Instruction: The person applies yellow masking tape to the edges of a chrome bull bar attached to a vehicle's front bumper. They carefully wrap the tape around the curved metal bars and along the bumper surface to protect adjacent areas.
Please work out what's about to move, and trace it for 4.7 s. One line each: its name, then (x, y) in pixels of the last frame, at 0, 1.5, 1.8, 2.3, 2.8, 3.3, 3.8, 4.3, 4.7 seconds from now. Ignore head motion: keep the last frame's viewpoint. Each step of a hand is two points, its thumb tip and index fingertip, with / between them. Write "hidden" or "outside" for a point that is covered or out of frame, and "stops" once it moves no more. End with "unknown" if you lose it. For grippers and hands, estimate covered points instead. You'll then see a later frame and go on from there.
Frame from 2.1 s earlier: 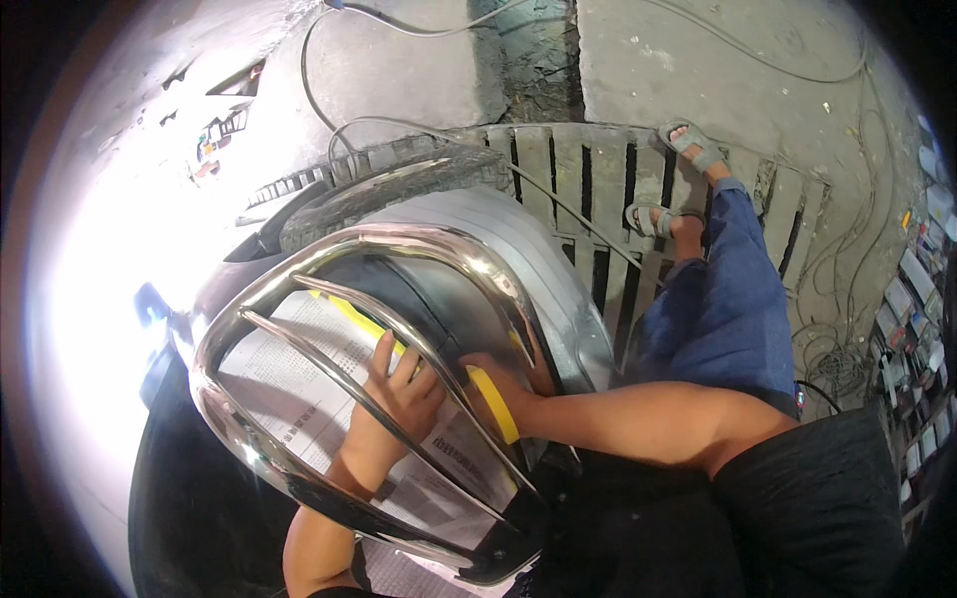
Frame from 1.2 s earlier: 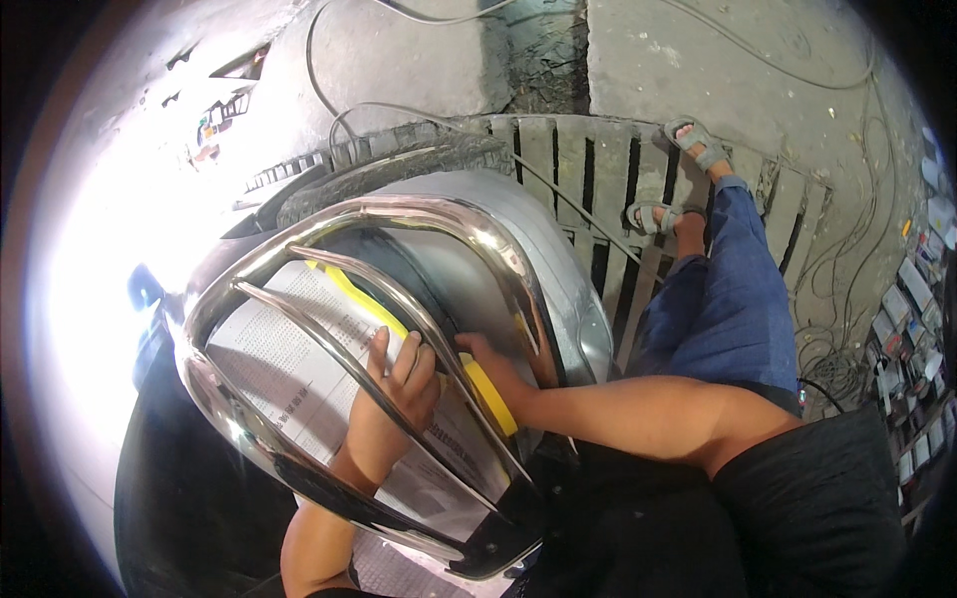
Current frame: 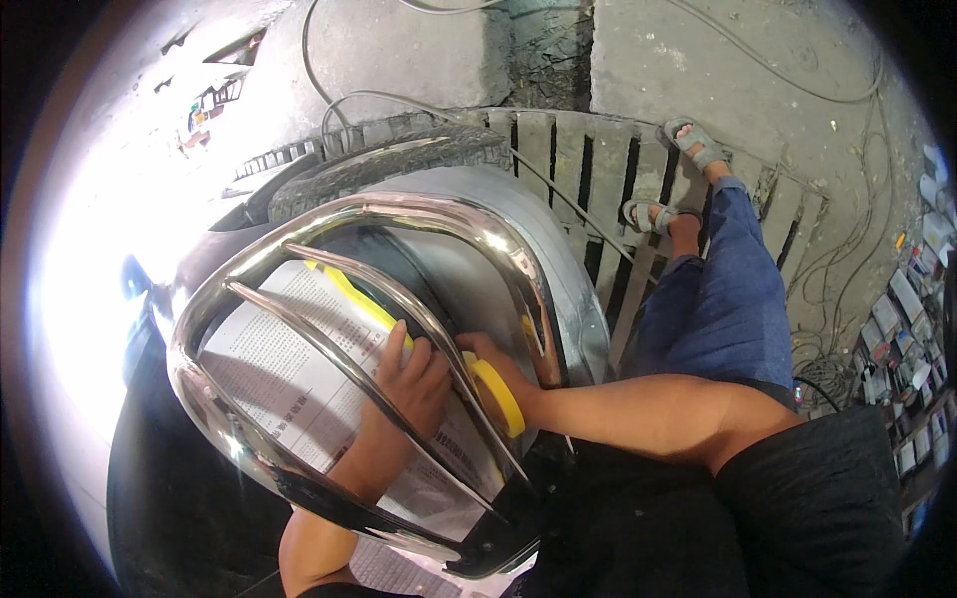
yellow masking tape roll: (493, 398) (492, 388) (493, 382) (515, 390) (537, 316) (534, 320) (459, 237) (442, 248) (453, 251)
left hand: (440, 391)/(441, 368) (391, 405)/(391, 371) (390, 415)/(384, 371) (395, 420)/(381, 372) (323, 421)/(283, 390) (270, 411)/(230, 396) (272, 407)/(270, 402) (289, 442)/(286, 441) (282, 454)/(283, 440)
right hand: (455, 377)/(462, 341) (446, 361)/(438, 326) (442, 359)/(434, 332) (450, 389)/(447, 366) (455, 313)/(447, 300) (408, 322)/(397, 288) (350, 244)/(360, 219) (351, 272)/(373, 296) (359, 277)/(382, 302)

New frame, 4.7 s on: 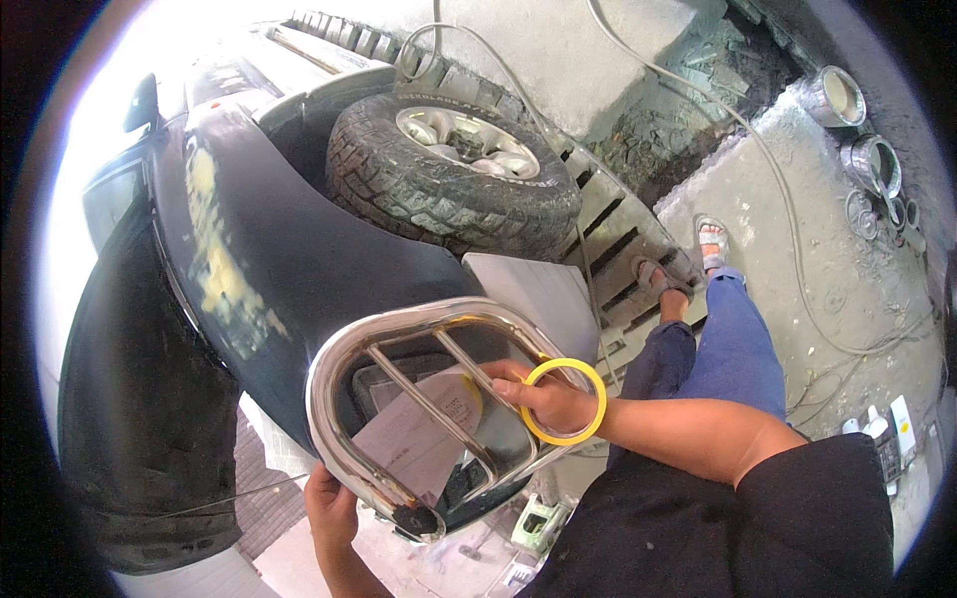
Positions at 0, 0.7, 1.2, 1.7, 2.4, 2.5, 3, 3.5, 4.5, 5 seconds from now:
left hand: (354, 470)/(352, 454) (346, 434)/(349, 392) (383, 424)/(386, 383) (385, 443)/(390, 402) (427, 416)/(452, 397) (429, 415)/(453, 400) (428, 397)/(440, 365) (420, 386)/(434, 348) stops

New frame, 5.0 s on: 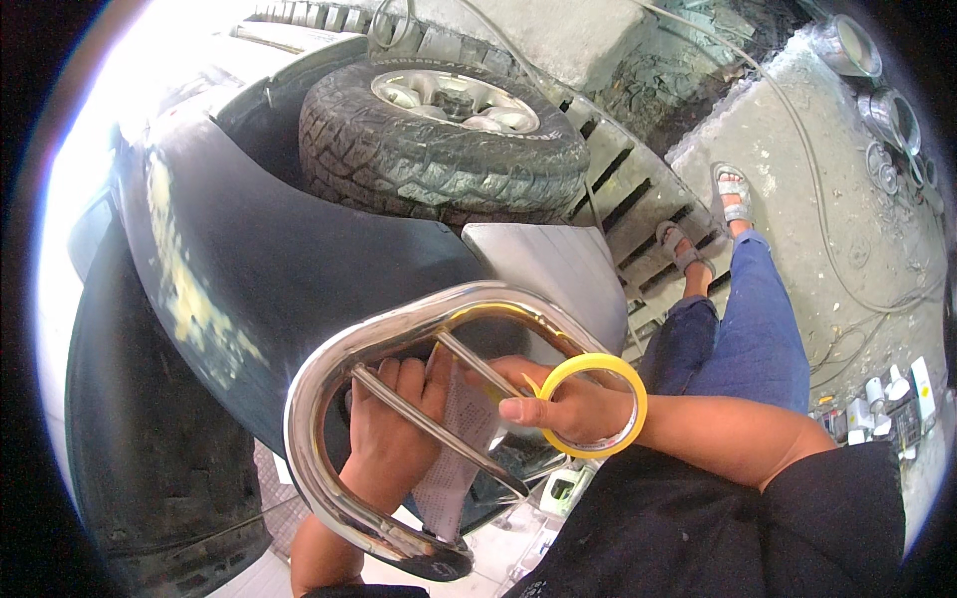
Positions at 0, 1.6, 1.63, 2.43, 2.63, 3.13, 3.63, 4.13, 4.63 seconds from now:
yellow masking tape roll: (592, 405) (578, 395) (577, 395) (562, 382) stops
newspaper sheet: (447, 451) (466, 454) (465, 454) (465, 456) (464, 458) (468, 455) stops
left hand: (433, 392)/(437, 348) (454, 416)/(439, 365) (455, 416)/(440, 365) (461, 412)/(443, 367) (459, 403)/(444, 363) (446, 399)/(442, 364) (440, 376)/(420, 367) (432, 370)/(420, 371) (431, 370)/(420, 366)
right hand: (503, 409)/(477, 388) (488, 412)/(462, 366) (487, 412)/(461, 364) (471, 404)/(450, 353) (470, 400)/(444, 348) stops

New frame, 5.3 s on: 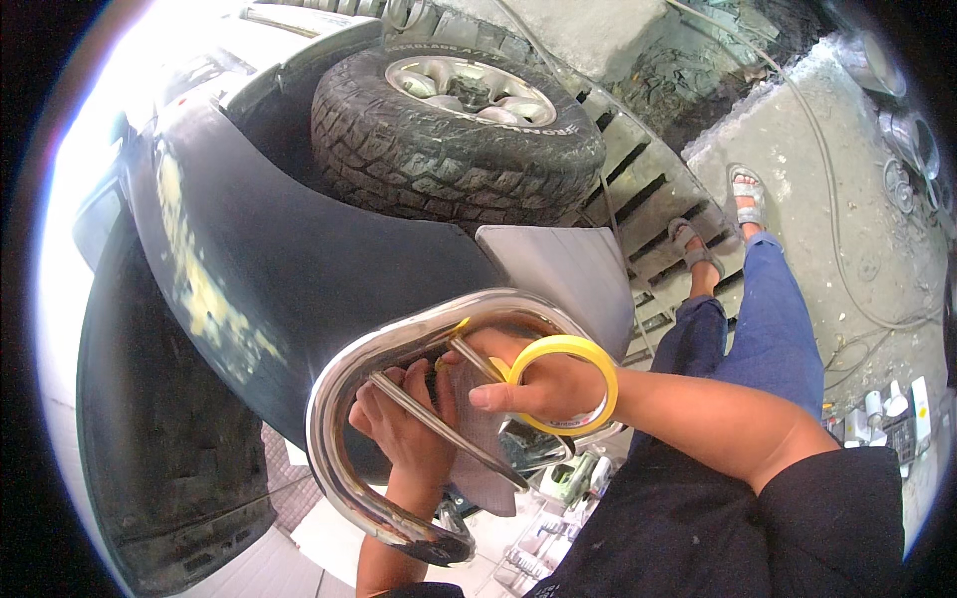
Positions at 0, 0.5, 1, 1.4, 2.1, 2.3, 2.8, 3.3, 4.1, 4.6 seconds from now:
yellow masking tape roll: (562, 386) (562, 382) (562, 384) (600, 396) (631, 406) (653, 410) (681, 434) outside (287, 469) (292, 414)
newspaper sheet: (474, 443) (476, 440) (471, 444) (471, 442) (464, 441) (454, 451) (459, 459) (443, 473) (419, 463) (411, 466)
left hand: (441, 375)/(424, 364) (439, 376)/(431, 368) (447, 385)/(438, 365) (459, 391)/(444, 365) (445, 409)/(424, 378) (424, 460)/(404, 430) (444, 467)/(444, 456) (396, 444)/(381, 427) (353, 425)/(342, 421) (345, 423)/(333, 418)
right hand: (478, 405)/(457, 352) (479, 403)/(453, 349) (479, 402)/(457, 355) (509, 413)/(487, 359) (540, 418)/(516, 366) (559, 426)/(532, 371) (574, 434)/(540, 370) (372, 525)/(310, 398) (323, 471)/(294, 447) (345, 448)/(328, 418)

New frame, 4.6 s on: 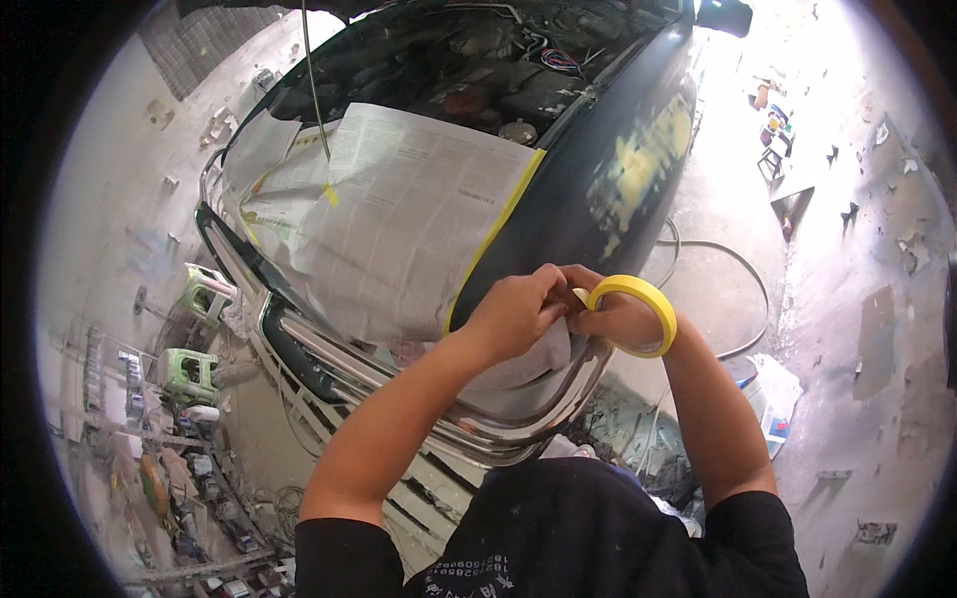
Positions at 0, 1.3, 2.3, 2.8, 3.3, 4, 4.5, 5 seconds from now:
yellow masking tape roll: (631, 315) (577, 363) (581, 356) (579, 346) (552, 341) (557, 389) (535, 378) (560, 368)
newspaper sheet: (520, 356) (479, 357) (502, 370) (510, 369) (513, 375) (491, 380) (496, 375) (493, 366)
left hand: (562, 306)/(556, 288) (398, 412)/(398, 406) (477, 362)/(490, 341) (478, 363)/(487, 341) (488, 373)/(490, 349) (495, 358)/(488, 348) (493, 347)/(491, 341) (457, 365)/(455, 346)
right hand: (574, 324)/(550, 277) (555, 345)/(526, 327) (551, 340)/(522, 329) (547, 348)/(520, 331) (532, 349)/(518, 330) (539, 361)/(518, 338) (529, 346)/(519, 335) (553, 340)/(537, 325)

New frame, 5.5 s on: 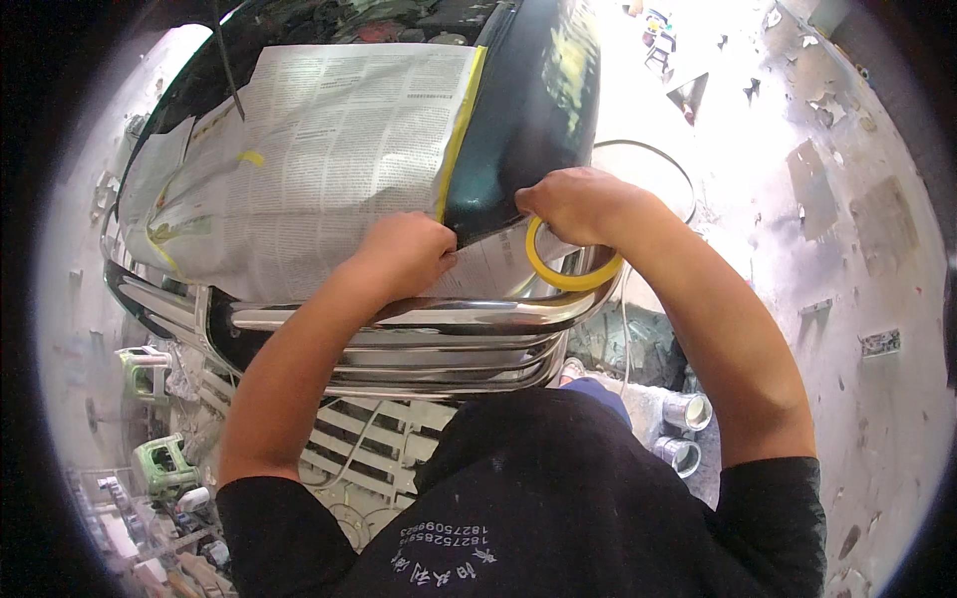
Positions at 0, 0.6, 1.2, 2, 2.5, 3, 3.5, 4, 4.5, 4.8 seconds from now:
yellow masking tape roll: (574, 250) (563, 256) (558, 252) (563, 248) (570, 233) (471, 223) (439, 257) (444, 260) (512, 266) (557, 263)
newspaper sheet: (493, 268) (486, 264) (480, 265) (480, 266) (482, 268) (473, 273) (483, 277) stops
left hand: (450, 264)/(439, 259) (448, 257)/(432, 253) (411, 255)/(399, 240) (401, 254)/(394, 250) (399, 256)/(404, 260) (411, 251)/(414, 256) (404, 261)/(415, 258) (412, 266)/(412, 261) (404, 271)/(401, 275) (405, 272)/(401, 279)
right hand: (548, 217)/(539, 216) (547, 228)/(537, 226) (549, 224)/(539, 219) (562, 227)/(545, 219) (535, 215)/(508, 184) (486, 250)/(454, 171) (423, 281)/(402, 221) (414, 281)/(404, 232) (479, 281)/(441, 241) (546, 308)/(513, 293)

